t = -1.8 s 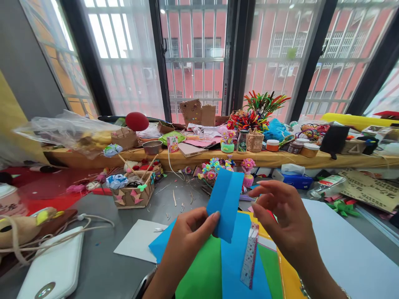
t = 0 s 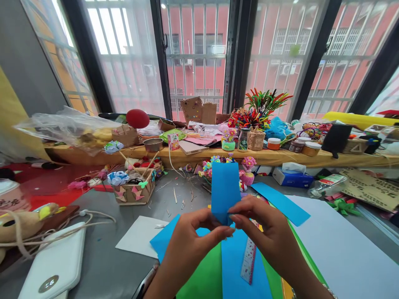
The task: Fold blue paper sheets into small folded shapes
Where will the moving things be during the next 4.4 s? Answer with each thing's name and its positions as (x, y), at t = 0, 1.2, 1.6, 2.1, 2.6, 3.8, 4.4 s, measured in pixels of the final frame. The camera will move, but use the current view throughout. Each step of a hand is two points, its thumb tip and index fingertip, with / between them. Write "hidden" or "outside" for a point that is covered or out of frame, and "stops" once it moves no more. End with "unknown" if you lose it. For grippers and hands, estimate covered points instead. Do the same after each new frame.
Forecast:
small blue folded paper: (225, 193) (223, 191) (222, 191) (221, 192) (220, 193) (211, 196) (207, 197)
left hand: (233, 230)/(230, 230) (234, 223)/(236, 224) (233, 222)/(236, 225) (232, 225)/(234, 228) (231, 224)/(231, 233) (225, 215)/(217, 227) (224, 212)/(214, 231)
right hand: (235, 216)/(231, 216) (232, 211)/(232, 223) (230, 214)/(233, 225) (227, 217)/(234, 227) (231, 209)/(235, 229) (219, 228)/(229, 239) (220, 227)/(229, 236)

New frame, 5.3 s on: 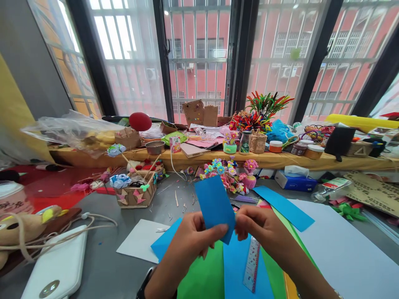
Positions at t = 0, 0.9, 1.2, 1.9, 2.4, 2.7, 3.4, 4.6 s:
small blue folded paper: (216, 207) (221, 205) (227, 210) (239, 207) (221, 239) (223, 242) (227, 249) (222, 246)
left hand: (231, 225)/(220, 238) (234, 236)/(222, 248) (236, 240)/(229, 256) (238, 242)/(225, 255) (221, 216)/(222, 222) (223, 219)/(223, 231) (225, 220)/(225, 235) (221, 216)/(225, 213)
right hand: (235, 214)/(237, 232) (229, 219)/(243, 238) (227, 229)/(230, 235) (228, 224)/(232, 232) (216, 261)/(221, 264) (235, 218)/(235, 220) (240, 231)/(229, 220) (238, 231)/(228, 224)

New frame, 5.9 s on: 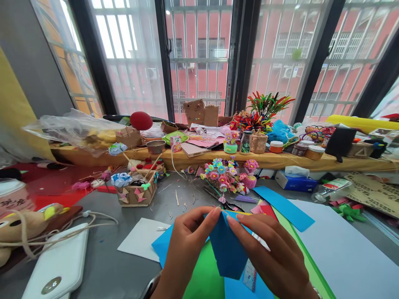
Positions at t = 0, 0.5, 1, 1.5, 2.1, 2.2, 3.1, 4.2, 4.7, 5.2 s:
small blue folded paper: (228, 245) (225, 245) (222, 242) (215, 240) (215, 243) (215, 243) (218, 239) (219, 245) (223, 247) (224, 252)
left hand: (222, 211)/(222, 224) (223, 216)/(222, 222) (225, 216)/(224, 223) (226, 217)/(225, 232) (225, 224)/(223, 207) (226, 223)/(223, 207) (225, 222)/(221, 203) (229, 229)/(220, 208) (233, 234)/(222, 210) (235, 234)/(221, 214)
right hand: (247, 236)/(229, 223) (240, 234)/(225, 229) (233, 220)/(236, 230) (225, 227)/(233, 240) (228, 228)/(236, 239) (227, 229)/(236, 240) (230, 225)/(234, 232) (229, 226)/(235, 231) (232, 222)/(239, 233) (238, 209)/(243, 232)

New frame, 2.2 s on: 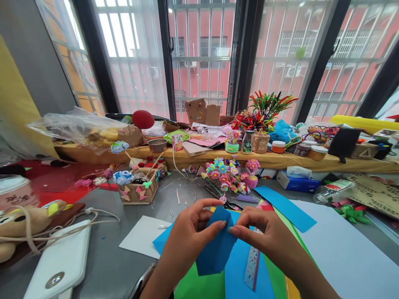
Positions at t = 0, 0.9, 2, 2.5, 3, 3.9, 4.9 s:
small blue folded paper: (216, 242) (220, 238) (221, 244) (225, 246) (225, 251) (220, 248) (235, 188)
left hand: (228, 223)/(225, 206) (227, 221)/(223, 202) (231, 228)/(222, 207) (235, 233)/(224, 209) (237, 233)/(223, 213) (228, 218)/(209, 207) (223, 208)/(206, 188)
right hand: (229, 228)/(237, 239) (232, 224)/(236, 231) (231, 225)/(237, 231) (234, 222)/(241, 233) (240, 208)/(245, 231) (232, 220)/(237, 237) (250, 197)/(253, 208)

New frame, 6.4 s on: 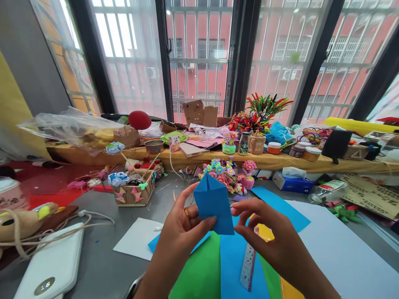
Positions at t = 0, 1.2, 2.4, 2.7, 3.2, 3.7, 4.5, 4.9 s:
small blue folded paper: (214, 205) (226, 202) (221, 198) (221, 199) (223, 199) (226, 197) (220, 201) (223, 201)
left hand: (220, 217)/(200, 186) (232, 227)/(210, 190) (230, 223)/(206, 188) (230, 221)/(195, 179) (229, 221)/(196, 179) (231, 222)/(206, 189) (234, 226)/(213, 198) (227, 223)/(214, 197)
right hand: (239, 225)/(234, 212) (235, 222)/(237, 228) (231, 214)/(228, 211) (230, 213)/(232, 205) (227, 219)/(229, 222) (231, 215)/(234, 224) (226, 217)/(227, 226) (227, 217)/(228, 224)

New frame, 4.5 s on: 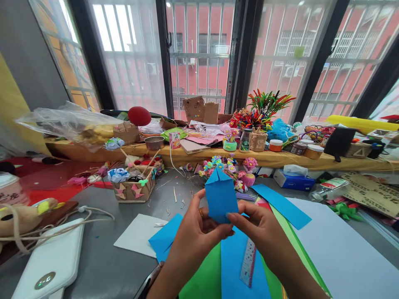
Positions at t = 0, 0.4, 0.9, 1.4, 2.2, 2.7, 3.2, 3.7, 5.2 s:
small blue folded paper: (221, 198) (224, 197) (219, 202) (218, 199) (218, 201) (218, 198) (215, 200) (208, 206) (220, 212)
left hand: (235, 222)/(214, 194) (229, 220)/(215, 193) (226, 214)/(212, 193) (223, 212)/(205, 189) (225, 214)/(204, 189) (226, 212)/(204, 190) (228, 212)/(209, 191) (229, 212)/(210, 198) (217, 214)/(224, 203)
right hand: (227, 214)/(228, 223) (229, 214)/(229, 220) (227, 221)/(234, 230) (231, 214)/(227, 224) (228, 220)/(231, 231) (228, 219)/(235, 234) (226, 221)/(237, 235) (228, 223)/(235, 234) (235, 212)/(228, 214)

